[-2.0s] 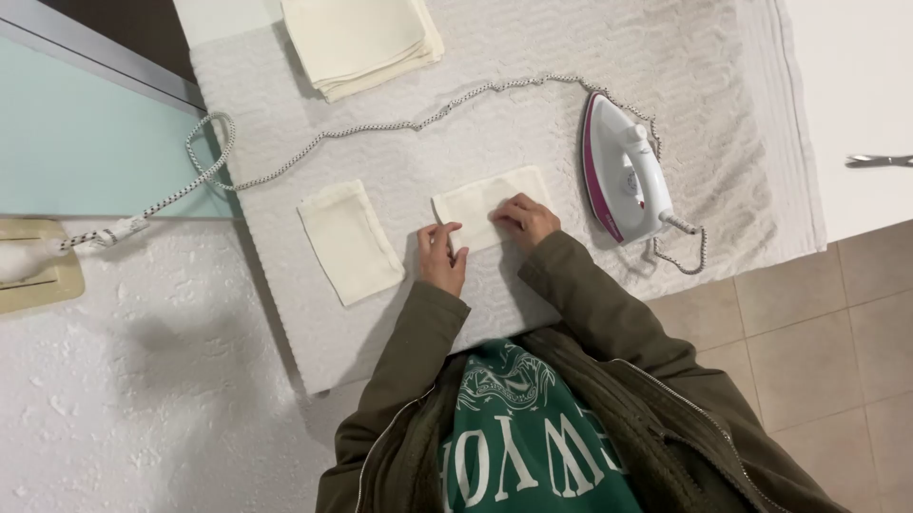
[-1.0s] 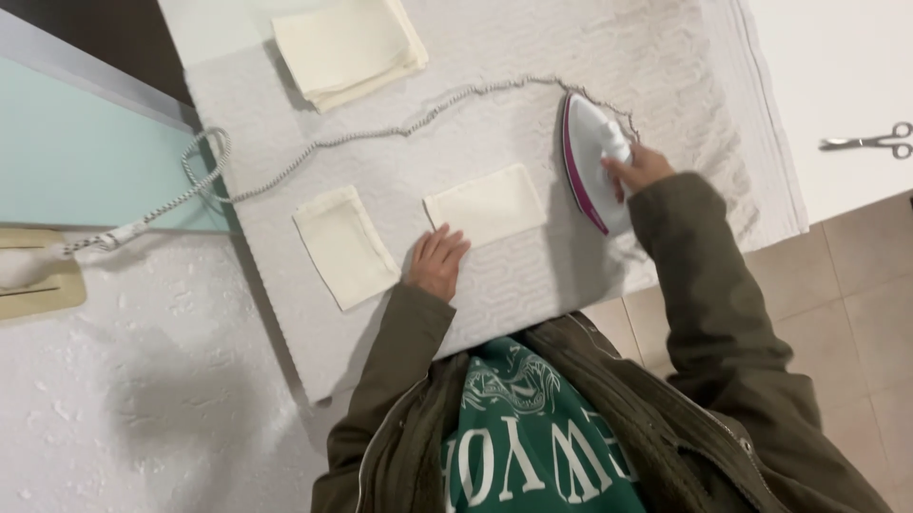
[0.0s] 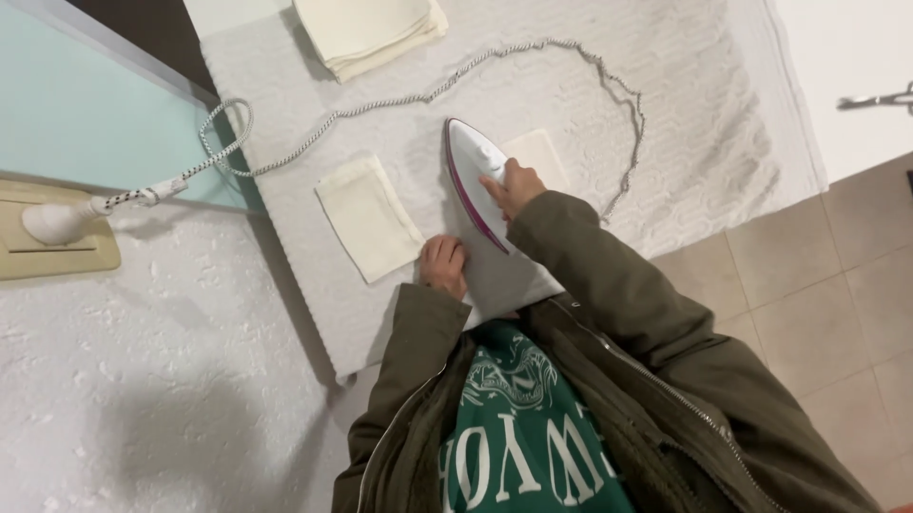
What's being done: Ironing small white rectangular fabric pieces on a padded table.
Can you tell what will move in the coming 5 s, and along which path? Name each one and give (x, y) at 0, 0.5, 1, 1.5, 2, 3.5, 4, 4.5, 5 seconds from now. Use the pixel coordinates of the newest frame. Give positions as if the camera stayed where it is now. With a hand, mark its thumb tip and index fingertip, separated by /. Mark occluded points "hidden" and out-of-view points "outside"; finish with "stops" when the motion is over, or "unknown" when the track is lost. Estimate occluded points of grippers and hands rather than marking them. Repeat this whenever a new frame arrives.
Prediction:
right hand: (480, 179)/(506, 183) (473, 176)/(500, 177) (470, 179)/(499, 178) (464, 168)/(491, 175) (472, 181)/(499, 182) (475, 184)/(502, 187) (472, 175)/(500, 180) (486, 179)/(513, 184) (491, 174)/(516, 183)

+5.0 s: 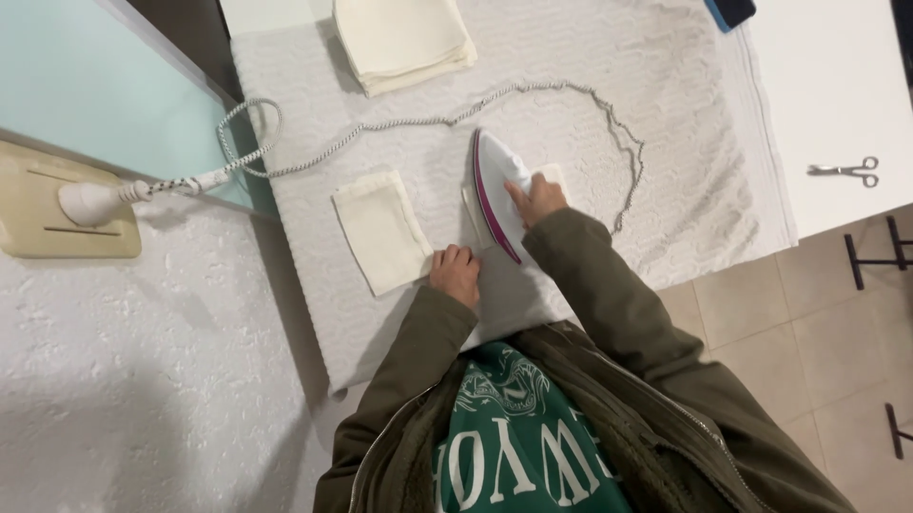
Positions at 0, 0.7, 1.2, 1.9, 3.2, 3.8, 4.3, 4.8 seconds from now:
white and magenta iron: (508, 192) (517, 196) (526, 191) (535, 189) (532, 200) (532, 193) (529, 197) (505, 196)
left hand: (472, 277)/(478, 265) (482, 226)/(472, 188) (481, 226)/(473, 188) (481, 224)/(471, 186) (489, 218)/(484, 180) (494, 217)/(489, 180) (490, 230)/(479, 190) (465, 280)/(461, 255)
right hand: (507, 185)/(528, 196) (517, 190)/(540, 197) (526, 182)/(550, 190) (536, 181)/(555, 193) (526, 207)/(550, 211) (527, 197)/(552, 200) (524, 194)/(546, 198) (503, 195)/(525, 200)

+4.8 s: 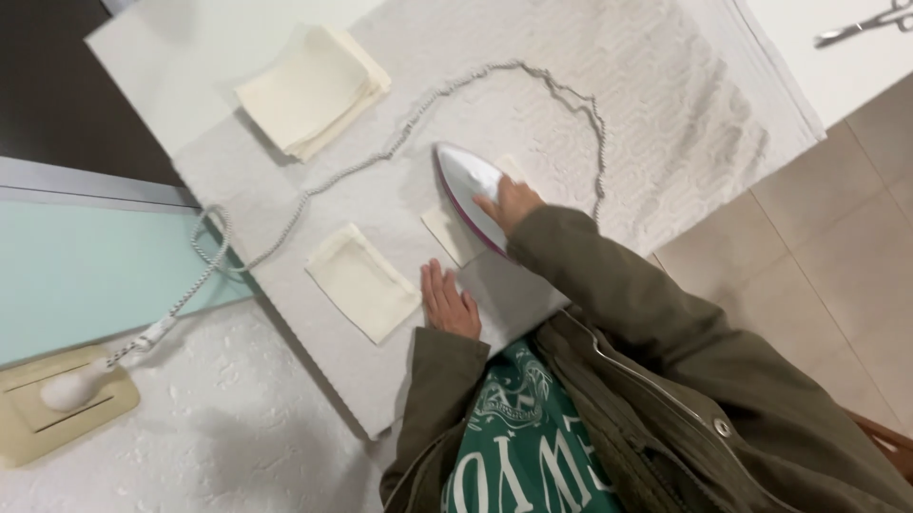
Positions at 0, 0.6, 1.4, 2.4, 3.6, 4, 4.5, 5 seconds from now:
white and magenta iron: (478, 197) (456, 212) (454, 215) (487, 203) (518, 198) (579, 176) (597, 152) (597, 152)
small white fabric rectangle: (474, 214) (474, 214) (474, 214) (474, 214) (474, 214) (474, 214) (470, 229) (454, 202)
left hand: (463, 293)/(450, 272) (464, 296)/(464, 282) (464, 300)/(465, 285) (467, 270)/(457, 247) (465, 270)/(454, 246) (450, 242)/(429, 218) (441, 237)/(428, 229) (431, 257)/(436, 243)
right hand: (474, 197)/(501, 191) (451, 217)/(480, 210) (454, 221)/(483, 209) (481, 203)/(509, 197) (520, 199)/(543, 198) (580, 170)/(608, 160) (471, 214)/(454, 182) (512, 177)/(508, 179)

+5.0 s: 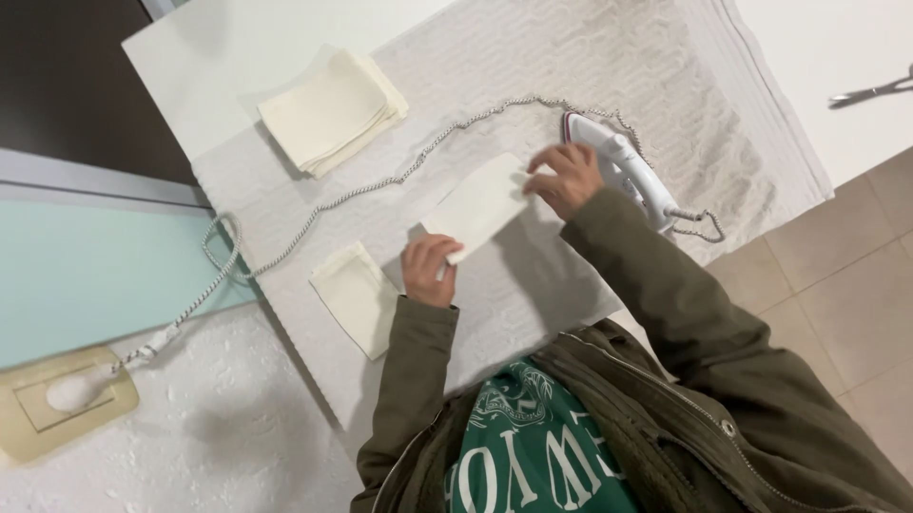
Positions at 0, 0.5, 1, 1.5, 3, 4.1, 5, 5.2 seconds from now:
white and magenta iron: (618, 174) (615, 169) (533, 205) (519, 221) (483, 242) (481, 235) stops
small white fabric rectangle: (478, 208) (478, 242) stops
left hand: (449, 261)/(457, 247) (463, 293)/(467, 275) (478, 298)/(476, 269) (479, 296)/(465, 265) (472, 300)/(463, 282) (474, 293)/(464, 279) stops
right hand: (534, 190)/(530, 192) (622, 151)/(640, 146) (528, 199)/(556, 192) (519, 216)/(544, 212) (474, 236)/(502, 222) (476, 235)/(502, 223) stops

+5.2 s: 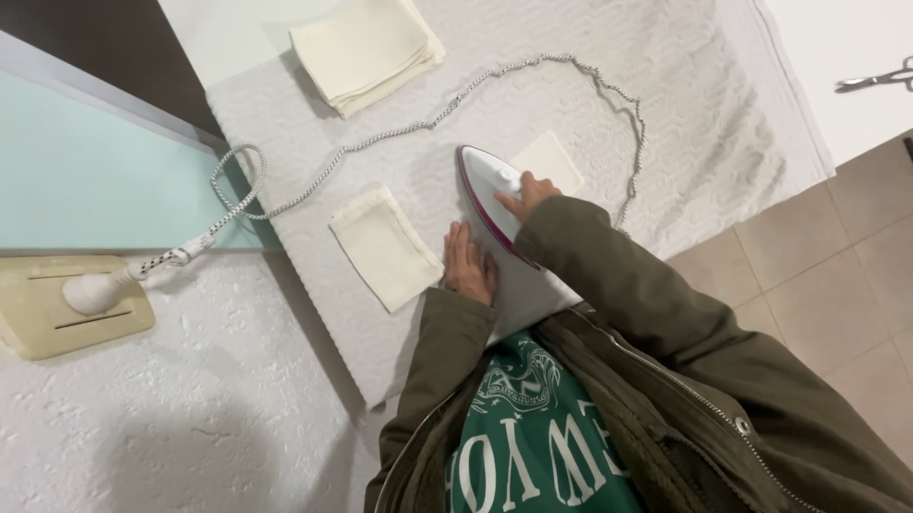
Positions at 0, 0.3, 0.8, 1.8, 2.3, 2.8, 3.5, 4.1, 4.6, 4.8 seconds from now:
white and magenta iron: (499, 201) (504, 198) (507, 188) (545, 175) (556, 170) (566, 164) (516, 210) (490, 199) (497, 203) (499, 208)
left hand: (485, 255)/(478, 238) (487, 255)/(478, 238) (487, 260)/(476, 241) (494, 223)/(478, 187) (493, 221)/(477, 186) (491, 220)/(475, 184) (481, 262)/(465, 234) (479, 264)/(470, 245) stops
right hand: (494, 194)/(521, 185) (498, 189)/(525, 180) (502, 179)/(531, 175) (538, 161)/(565, 154) (553, 152)/(578, 153) (564, 150)/(592, 152) (520, 200)/(544, 194) (488, 193)/(516, 186) (493, 194)/(522, 186) (497, 202)/(523, 196)

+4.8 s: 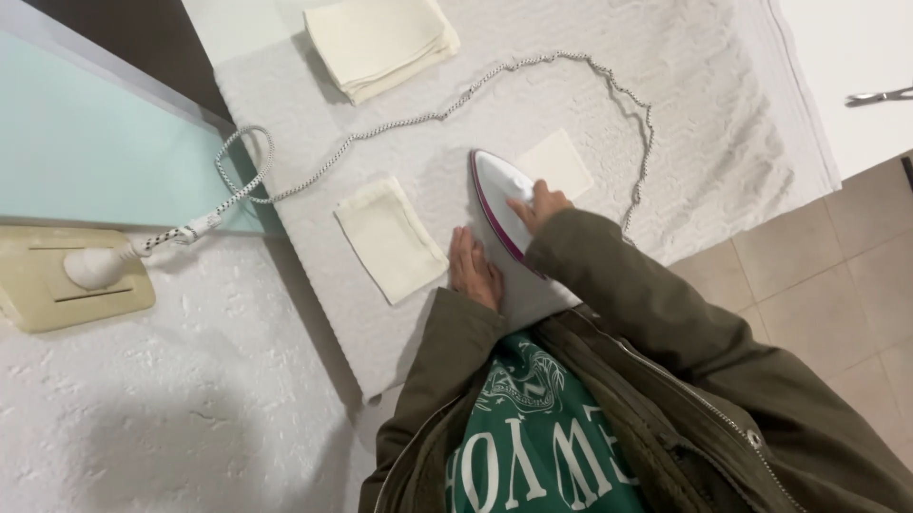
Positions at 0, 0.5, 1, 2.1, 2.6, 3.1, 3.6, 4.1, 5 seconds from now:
white and magenta iron: (509, 208) (498, 196) (527, 187) (656, 137) (656, 137) (656, 137) (656, 137) (656, 137) (627, 150)
small white fabric rectangle: (542, 177) (542, 177) (542, 177) (487, 146) outside (373, 14) stops
small white fabric rectangle: (391, 239) (391, 239) (391, 239) (391, 239) (391, 239) (391, 239) (390, 223) (398, 245) (519, 194)
left hand: (487, 263)/(479, 242) (479, 260)/(475, 241) (491, 248)/(480, 237) (448, 161)/(433, 156) outside (330, 106)/(311, 84) (384, 183)/(379, 158) (390, 202)/(385, 194) (484, 211)/(456, 188)
right hand: (509, 201)/(534, 197) (497, 190)/(523, 194) (530, 176)/(557, 179) (521, 141)/(512, 119) outside outside (476, 193)/(470, 173) (441, 230)/(439, 202) (645, 133)/(667, 99)

